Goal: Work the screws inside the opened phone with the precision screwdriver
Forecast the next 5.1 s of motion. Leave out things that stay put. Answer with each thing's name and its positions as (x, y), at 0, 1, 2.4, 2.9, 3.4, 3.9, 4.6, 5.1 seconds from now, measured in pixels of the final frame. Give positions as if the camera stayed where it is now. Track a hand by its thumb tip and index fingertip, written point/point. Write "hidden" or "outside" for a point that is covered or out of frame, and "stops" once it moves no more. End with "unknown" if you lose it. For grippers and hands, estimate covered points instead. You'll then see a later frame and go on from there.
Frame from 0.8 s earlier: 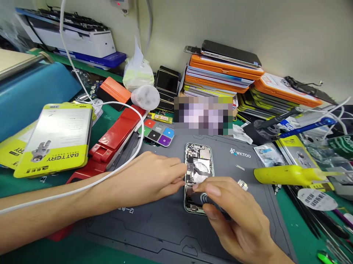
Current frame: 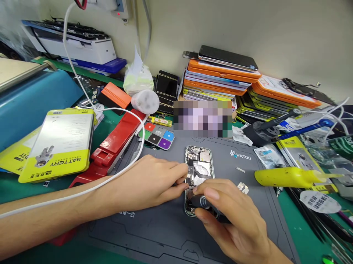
gray precision screwdriver: (200, 201) (242, 172) (235, 180) (225, 177) (219, 178) stops
left hand: (184, 185)/(175, 183) (179, 177)/(169, 180) (177, 177)/(191, 173) (177, 176)/(191, 174) (177, 176)/(191, 174) (177, 177)/(190, 175) (182, 175)/(177, 178) (183, 176)/(172, 180)
right hand: (205, 205)/(200, 190) (235, 180)/(271, 151) (223, 186)/(258, 158) (218, 184)/(241, 155) (214, 186)/(232, 157) (213, 186)/(230, 155) (214, 185)/(233, 156) (214, 185)/(236, 155)

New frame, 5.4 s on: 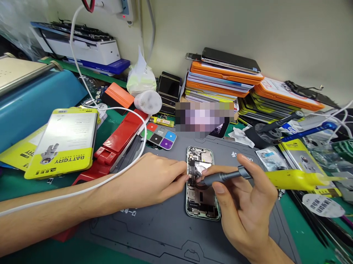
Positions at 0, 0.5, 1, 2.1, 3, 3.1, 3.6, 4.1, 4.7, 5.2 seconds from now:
gray precision screwdriver: (222, 177) (222, 176) (223, 176) (217, 179) (216, 182) (228, 188) (205, 208) (200, 214) (202, 214) (231, 193)
left hand: (184, 176)/(174, 180) (184, 179)/(175, 182) (177, 187)/(164, 191) (176, 190)/(165, 193) (177, 190)/(166, 193) (176, 191)/(166, 192) (176, 191)/(166, 192) (176, 194)/(168, 195) (179, 195)/(167, 195) (184, 185)/(181, 187)
right hand: (216, 186)/(237, 156) (217, 185)/(239, 156) (215, 184)/(240, 155) (212, 188)/(227, 160) (210, 192)/(225, 164) (219, 194)/(236, 161) (208, 215)/(206, 191) (208, 231)/(192, 222) (204, 229)/(202, 200) (224, 199)/(244, 167)

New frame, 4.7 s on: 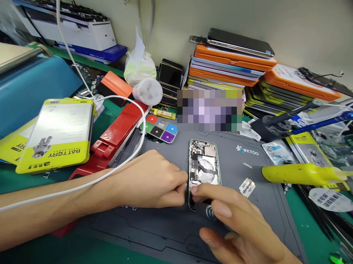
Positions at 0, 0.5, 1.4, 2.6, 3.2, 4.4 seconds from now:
gray precision screwdriver: (208, 210) (242, 190) (228, 175) (215, 177) (212, 183) (207, 183)
left hand: (182, 189)/(170, 189) (188, 179)/(184, 181) (193, 196)/(198, 190) (181, 162)/(180, 164) (182, 164)/(179, 166) (188, 170)/(185, 171)
right hand: (209, 225)/(210, 197) (233, 195)/(260, 161) (236, 174)/(246, 144) (208, 185)/(220, 158) (217, 196)/(216, 170) (205, 189)/(209, 168)

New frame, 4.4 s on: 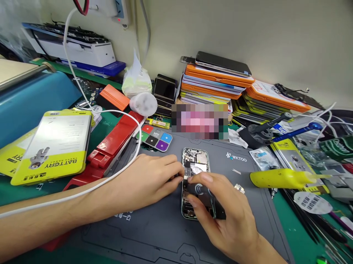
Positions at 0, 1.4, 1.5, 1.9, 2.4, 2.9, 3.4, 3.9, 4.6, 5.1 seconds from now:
gray precision screwdriver: (196, 189) (236, 174) (236, 175) (237, 175) (228, 176) (211, 183) (205, 183) (210, 183) (230, 185) (226, 176)
left hand: (180, 177)/(178, 179) (182, 193)/(193, 191) (182, 195)/(194, 191) (178, 192)/(194, 190) (179, 180)/(182, 182) (177, 181)/(181, 183) (177, 181)/(182, 183) (177, 181)/(182, 182) (186, 198)/(194, 187) (186, 195)/(196, 192)
right hand: (196, 195)/(196, 174) (232, 183)/(267, 156) (231, 183)/(267, 156) (229, 184)/(267, 159) (224, 185)/(252, 156) (207, 196)/(222, 166) (207, 195)/(213, 170) (204, 197)/(219, 165) (225, 190)/(248, 160) (230, 180)/(244, 151)

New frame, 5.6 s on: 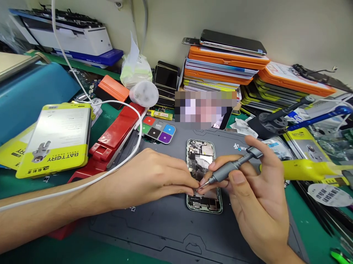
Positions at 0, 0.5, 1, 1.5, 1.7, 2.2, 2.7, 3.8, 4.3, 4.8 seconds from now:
gray precision screwdriver: (231, 167) (232, 168) (231, 168) (230, 166) (251, 167) (228, 172) (230, 172) (223, 173) (219, 174) (214, 179)
left hand: (192, 192)/(201, 190) (192, 192)/(200, 187) (192, 190)/(200, 187) (192, 190)/(201, 188) (188, 175)/(199, 173) (185, 169)/(186, 170) (185, 170)/(185, 171) (183, 171)/(185, 172) (184, 171)/(186, 173) (187, 171)/(186, 175)
right hand: (238, 169)/(248, 138) (235, 171)/(255, 141) (233, 168)/(250, 139) (236, 167)/(247, 137) (241, 173)/(283, 141) (219, 176)/(244, 145) (221, 177)/(244, 147) (215, 180)/(236, 149) (212, 184)/(229, 155) (214, 186)/(227, 160)

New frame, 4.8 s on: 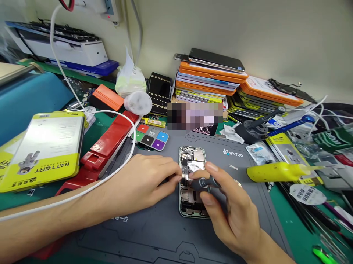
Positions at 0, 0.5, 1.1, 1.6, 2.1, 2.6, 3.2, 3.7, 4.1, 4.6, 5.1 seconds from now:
gray precision screwdriver: (203, 183) (202, 183) (203, 183) (202, 183) (202, 184) (203, 183) (204, 184) (242, 157) (243, 153) (238, 156) (221, 171)
opened phone with exposed internals: (194, 182) (194, 182) (194, 182) (194, 182) (194, 182) (194, 182) (194, 182) (194, 182) (196, 183) (194, 189) (185, 222)
left hand: (179, 177)/(178, 181) (178, 178)/(178, 179) (178, 178)/(179, 179) (178, 178)/(178, 179) (179, 178)/(177, 180) (182, 189)/(188, 185) (183, 198)/(183, 197) (182, 213)/(174, 202) (181, 218)/(191, 203) (183, 231)/(184, 211) outside/(165, 256)
right hand: (204, 191)/(212, 165) (212, 190)/(212, 166) (213, 189)/(213, 165) (216, 189)/(214, 168) (213, 188)/(210, 166) (201, 188)/(214, 165) (204, 192)/(212, 170) (241, 164)/(275, 131) (233, 161)/(261, 131) (232, 163)/(257, 133) (216, 181)/(237, 148)

